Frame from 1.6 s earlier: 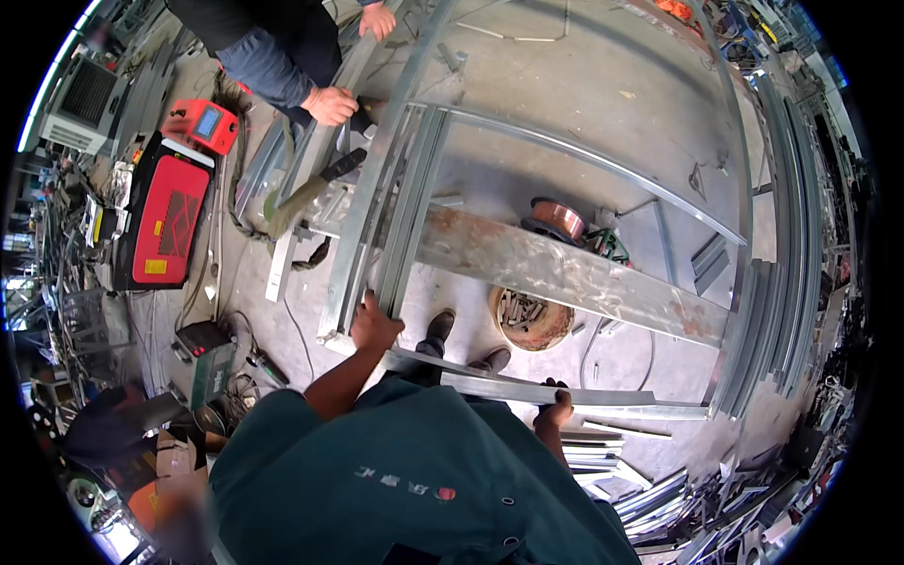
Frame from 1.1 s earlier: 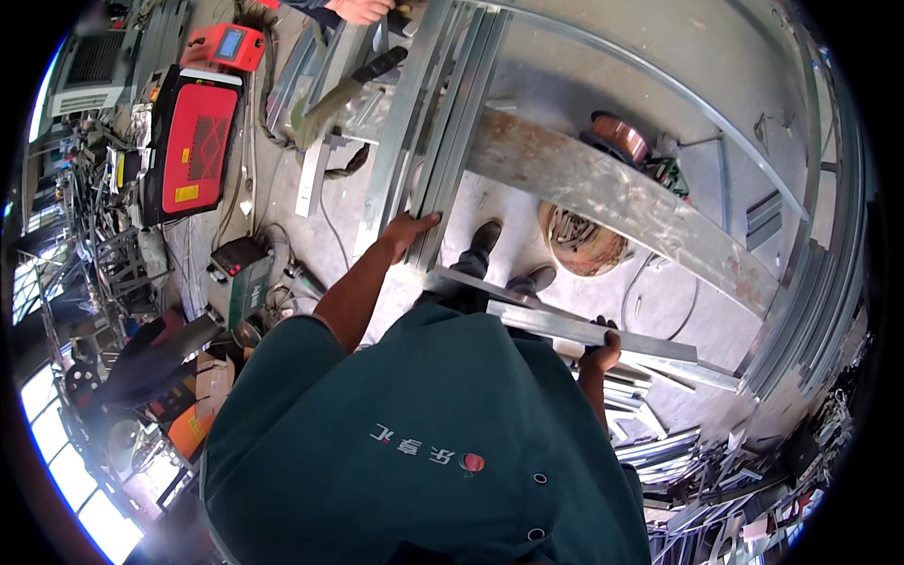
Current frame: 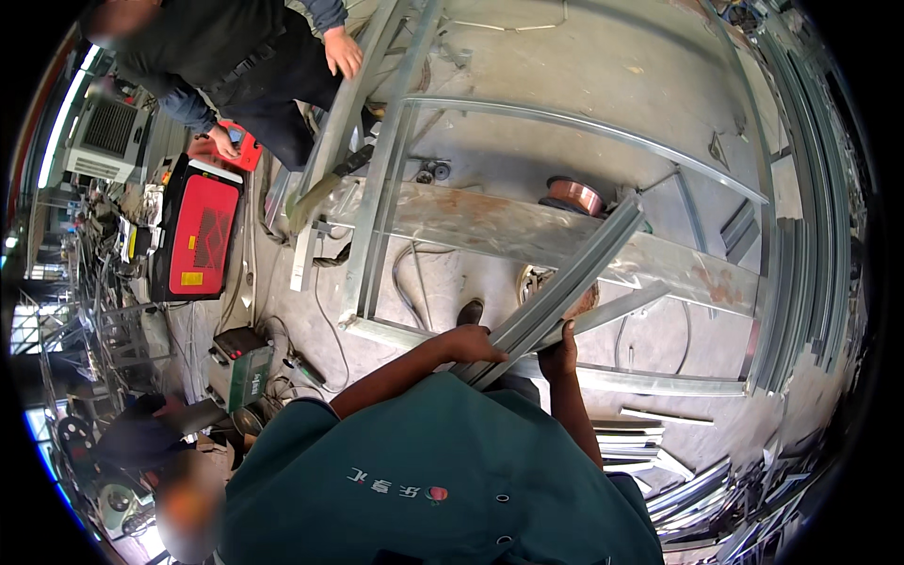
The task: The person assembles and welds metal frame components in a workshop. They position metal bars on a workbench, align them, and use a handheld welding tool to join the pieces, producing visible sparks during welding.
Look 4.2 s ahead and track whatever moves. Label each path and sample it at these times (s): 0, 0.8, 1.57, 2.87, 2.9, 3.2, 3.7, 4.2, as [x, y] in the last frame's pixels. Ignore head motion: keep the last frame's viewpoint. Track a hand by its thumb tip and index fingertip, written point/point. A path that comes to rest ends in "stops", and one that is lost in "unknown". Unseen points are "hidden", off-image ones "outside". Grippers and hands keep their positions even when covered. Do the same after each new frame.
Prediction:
bundle of grey steel tubes: [562, 294] [533, 288] [566, 301] [496, 501] [490, 502] [500, 506] [586, 496] [625, 475]
thin galvanized steel bar: [593, 316] hidden [592, 322] [485, 495] [480, 496] [494, 504] [583, 505] [618, 478]
single shiny steel tube: [387, 209] [390, 205] [466, 251] [606, 439] stops
left hand: [508, 360]/[482, 345] [385, 297]/[381, 290] [401, 353]/[412, 337] [604, 459]/[604, 458] [603, 460]/[602, 459] [590, 468]/[590, 459] [596, 434]/[598, 429] [606, 429]/[609, 425]
right hand: [573, 323]/[551, 312] [533, 294]/[524, 287] [557, 328]/[549, 316] [488, 522]/[487, 505] [483, 523]/[481, 506] [502, 522]/[500, 506] [587, 495]/[575, 495] [599, 480]/[593, 482]

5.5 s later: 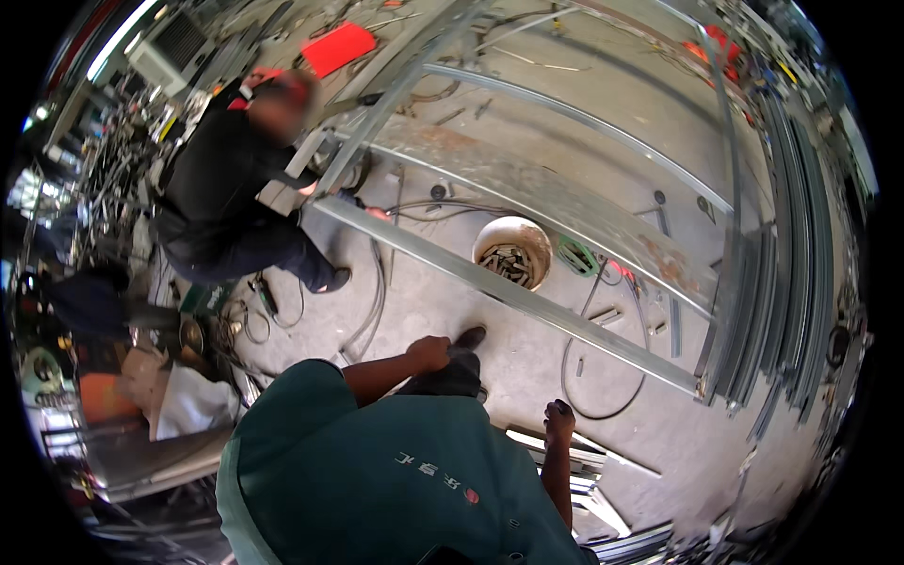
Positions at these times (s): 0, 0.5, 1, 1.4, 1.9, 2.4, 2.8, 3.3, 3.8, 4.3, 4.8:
short square steel tube piece: hidden hidden hidden hidden hidden hidden hidden hidden [385, 121] [394, 140] [383, 138]
left hand: [446, 356]/[446, 348] [361, 340]/[362, 336] [347, 350]/[348, 347] [347, 333]/[345, 328] [311, 246]/[313, 243] [335, 166]/[338, 163] [351, 159]/[353, 156] [331, 182]/[335, 178] [321, 195]/[325, 191] [328, 192]/[331, 187] [305, 215]/[308, 211]
right hand: [546, 408]/[554, 398] [505, 339]/[513, 336] [452, 271]/[459, 268] [445, 244]/[450, 240] [445, 249]/[450, 252] [429, 248]/[440, 251] [430, 261]/[441, 267] [399, 170]/[411, 172] [383, 121]/[389, 105] [388, 143]/[397, 129] [361, 130]/[364, 123]

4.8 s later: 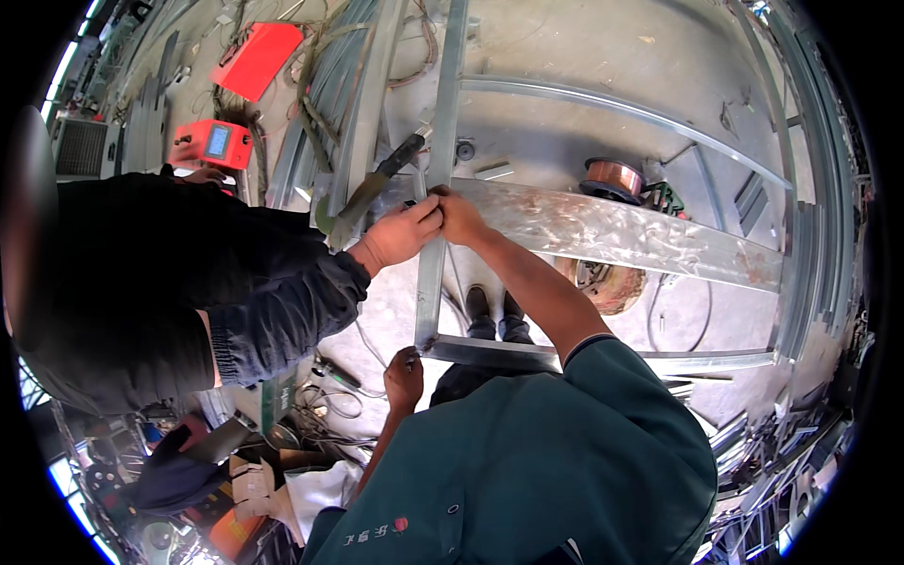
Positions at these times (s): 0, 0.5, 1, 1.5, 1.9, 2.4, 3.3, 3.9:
short square steel tube piece: [465, 218] [449, 219] [465, 229] [528, 238] [462, 216] [447, 219] stops
short steel tube offcut: [412, 360] [425, 327] [428, 272] [430, 226] [434, 233] [423, 240] hidden hidden
left hand: [415, 359]/[413, 350] [430, 328]/[427, 313] [452, 230]/[448, 216] [432, 236]/[420, 225] [444, 248]/[427, 236] [443, 239]/[430, 231] stops
right hand: [430, 218]/[426, 203] [443, 227]/[441, 212] [460, 240]/[462, 222] [538, 245]/[537, 225] [469, 225]/[454, 205] [456, 223]/[437, 207] stops

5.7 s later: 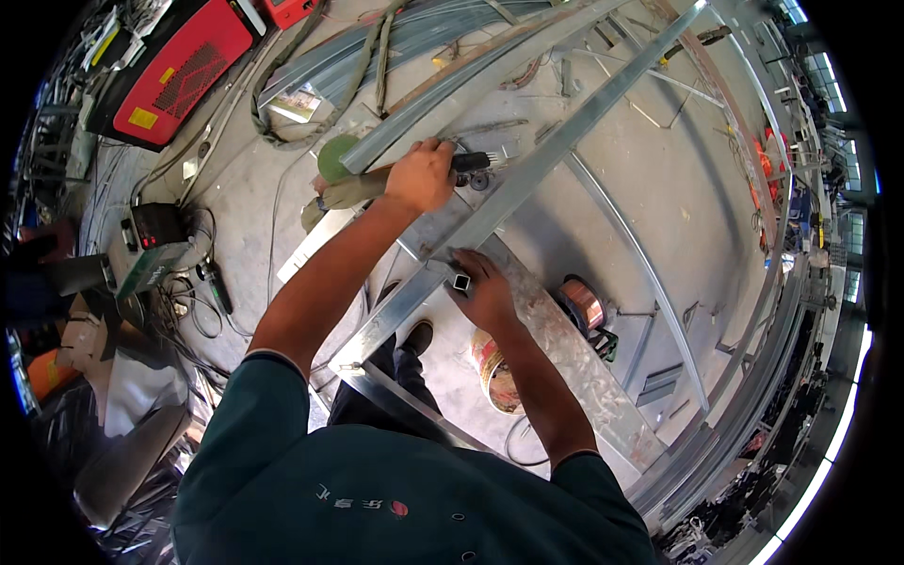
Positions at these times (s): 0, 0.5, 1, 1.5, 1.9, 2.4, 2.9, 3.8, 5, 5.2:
silver handheld laser welding gun: [469, 162] [482, 164] [489, 161] [400, 155] [69, 448] [301, 399] [385, 339] [394, 334] [402, 351] [377, 325]
left hand: [448, 173]/[447, 153] [477, 171]/[478, 165] [482, 166]/[486, 161] [393, 195]/[389, 143] [76, 424]/[71, 382] [303, 453]/[292, 409] [385, 369]/[378, 348] [394, 364]/[383, 346] [401, 374]/[377, 335] [379, 352]/[353, 312]
right hand: [454, 282]/[456, 256] [461, 315]/[465, 280] [466, 300]/[464, 281] [472, 300]/[463, 280] [475, 290]/[464, 271] [477, 283]/[465, 264] stops

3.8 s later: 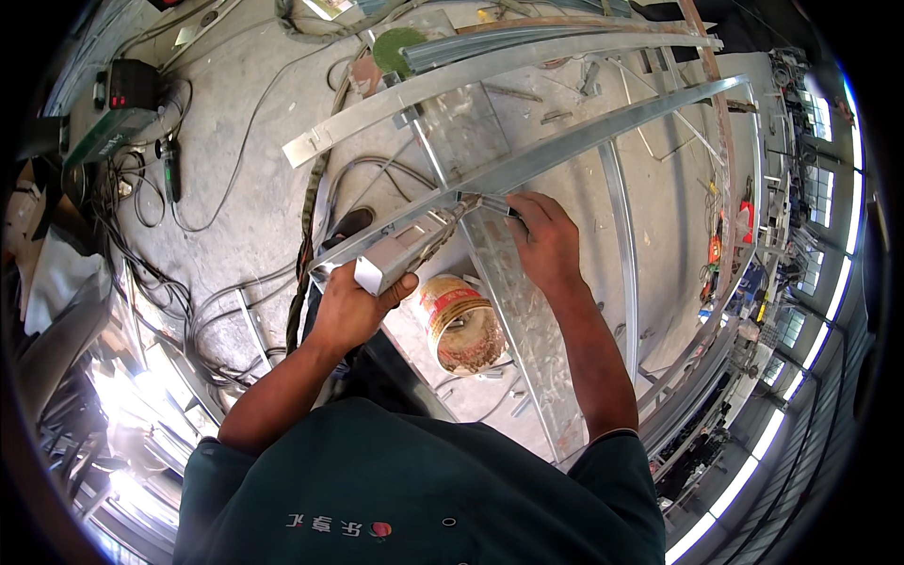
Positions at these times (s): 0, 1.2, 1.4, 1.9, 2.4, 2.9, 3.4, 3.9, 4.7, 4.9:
silver handheld laser welding gun: [405, 250] [419, 270] [401, 232] [382, 183] [382, 179] [357, 198] [301, 186] [297, 177] [283, 194] [273, 194]
left hand: [409, 282]/[393, 260] [422, 294]/[402, 243] [405, 262]/[385, 207] [388, 207]/[366, 170] [390, 203]/[368, 167] [367, 227]/[346, 188] [307, 217]/[291, 176] [298, 209]/[287, 164] [280, 227]/[272, 183] [273, 232]/[265, 182]

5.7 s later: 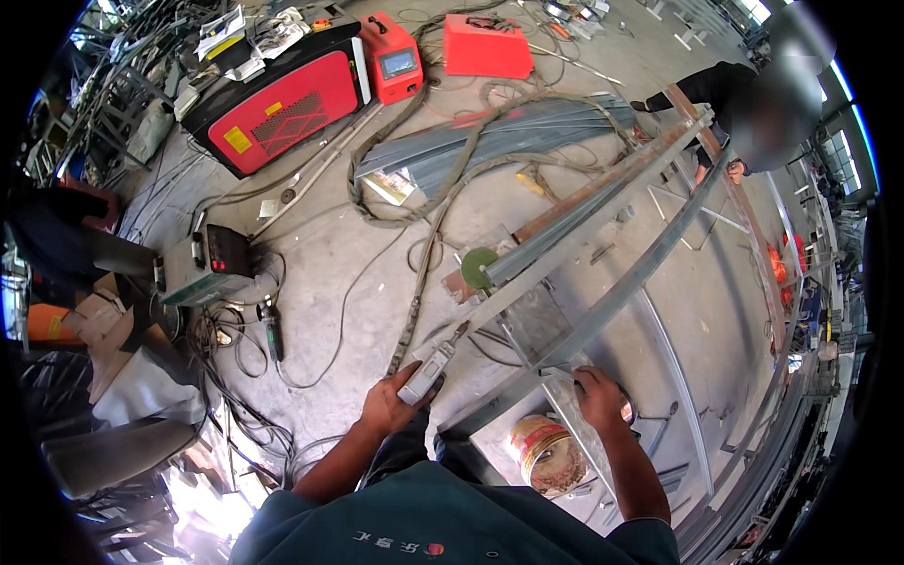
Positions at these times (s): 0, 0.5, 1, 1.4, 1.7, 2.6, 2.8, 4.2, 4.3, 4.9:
silver handheld laser welding gun: [427, 373] [424, 376] [422, 387] [480, 394] [489, 399] [498, 404] [497, 405] [508, 417] [508, 418] [483, 424]
left hand: [433, 394]/[419, 364] [428, 401]/[415, 369] [429, 411]/[422, 390] [482, 411]/[475, 399] [496, 421]/[483, 404] [506, 423]/[493, 410] [504, 424]/[490, 411] [515, 438]/[501, 415] [514, 440]/[501, 415] [491, 446]/[477, 414]

